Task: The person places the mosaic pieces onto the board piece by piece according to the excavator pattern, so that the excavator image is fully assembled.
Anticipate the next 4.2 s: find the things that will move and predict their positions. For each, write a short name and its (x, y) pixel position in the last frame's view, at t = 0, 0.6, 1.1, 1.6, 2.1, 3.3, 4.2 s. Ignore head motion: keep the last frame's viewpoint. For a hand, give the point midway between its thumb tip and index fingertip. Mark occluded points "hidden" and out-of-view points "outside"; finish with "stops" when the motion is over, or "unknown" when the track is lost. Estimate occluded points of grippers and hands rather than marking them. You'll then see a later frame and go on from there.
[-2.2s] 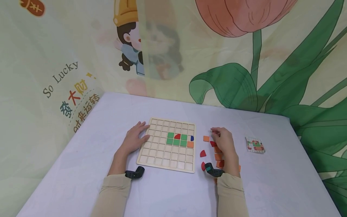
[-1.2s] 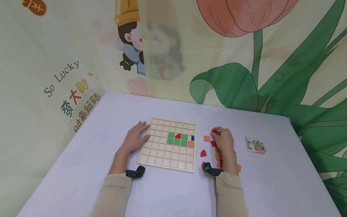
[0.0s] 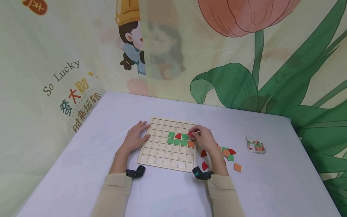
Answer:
red quarter-circle tile: (191, 134) (170, 147) stops
orange square tile: (207, 138) (207, 138) (207, 138) (207, 138) (207, 138) (177, 145) (177, 148)
right hand: (190, 133) (168, 146) (168, 147) (202, 136) (208, 138) (179, 146) (179, 148)

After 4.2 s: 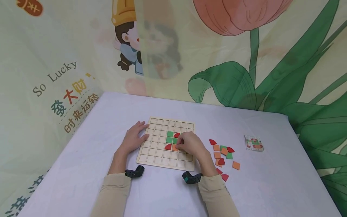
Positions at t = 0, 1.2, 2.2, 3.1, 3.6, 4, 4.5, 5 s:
orange square tile: (216, 148) (218, 146) (203, 141) (182, 148) stops
red quarter-circle tile: (213, 142) (213, 142) (213, 142) (213, 142) (210, 140) (211, 140) (205, 139) (190, 143)
right hand: (177, 147) (215, 146) (203, 141) (181, 149) (202, 142) (208, 142) (200, 142) (188, 146)

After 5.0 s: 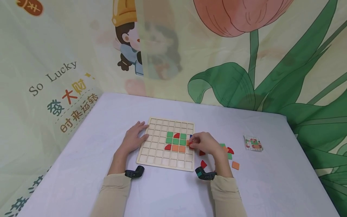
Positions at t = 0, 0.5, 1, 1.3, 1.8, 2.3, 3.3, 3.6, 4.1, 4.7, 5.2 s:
red quarter-circle tile: (190, 143) (189, 150) stops
red quarter-circle tile: (230, 151) (230, 151) (230, 151) (229, 148) (227, 144) (223, 139) (188, 156) stops
orange square tile: (225, 149) (225, 149) (225, 149) (225, 149) (225, 149) (225, 149) hidden hidden hidden (212, 146) (213, 145)
right hand: (188, 146) (186, 149) (190, 148) (223, 148) (224, 146) (218, 140) (188, 156) (187, 156) (200, 149) (210, 147) (211, 145)

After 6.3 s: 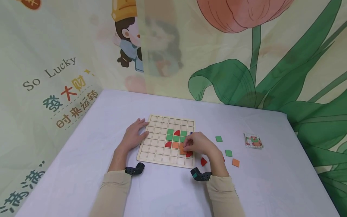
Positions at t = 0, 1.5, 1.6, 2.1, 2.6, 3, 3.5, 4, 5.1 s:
orange square tile: hidden (216, 152) (213, 148) (211, 144) (208, 142) (203, 140) (194, 140) (183, 144) (174, 155)
right hand: (183, 150) (215, 149) (213, 147) (209, 145) (205, 143) (202, 140) (194, 139) (182, 143) (174, 155)

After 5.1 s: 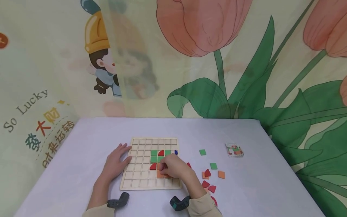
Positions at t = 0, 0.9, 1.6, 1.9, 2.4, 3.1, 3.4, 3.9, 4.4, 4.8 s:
red quarter-circle tile: hidden (188, 166) (186, 158) (177, 155) (154, 171) stops
right hand: (160, 175) (186, 166) (184, 159) (174, 156) (151, 169) (150, 172) (150, 172) (151, 173) (151, 174) (153, 171)

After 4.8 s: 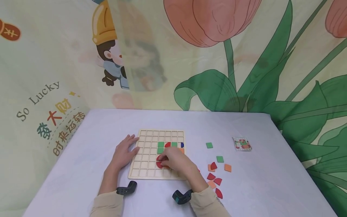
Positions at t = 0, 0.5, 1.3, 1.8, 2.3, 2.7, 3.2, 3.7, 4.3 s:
red quarter-circle tile: (214, 166) (214, 166) (214, 166) (213, 165) (209, 160) (207, 159) stops
orange square tile: (210, 168) (210, 168) (210, 168) (210, 168) (210, 168) (210, 168) (211, 168) (208, 166) (155, 143)
right hand: (159, 163) (194, 144) (209, 145) (213, 153) (210, 151) (209, 148) (210, 170) (205, 166) (156, 142)

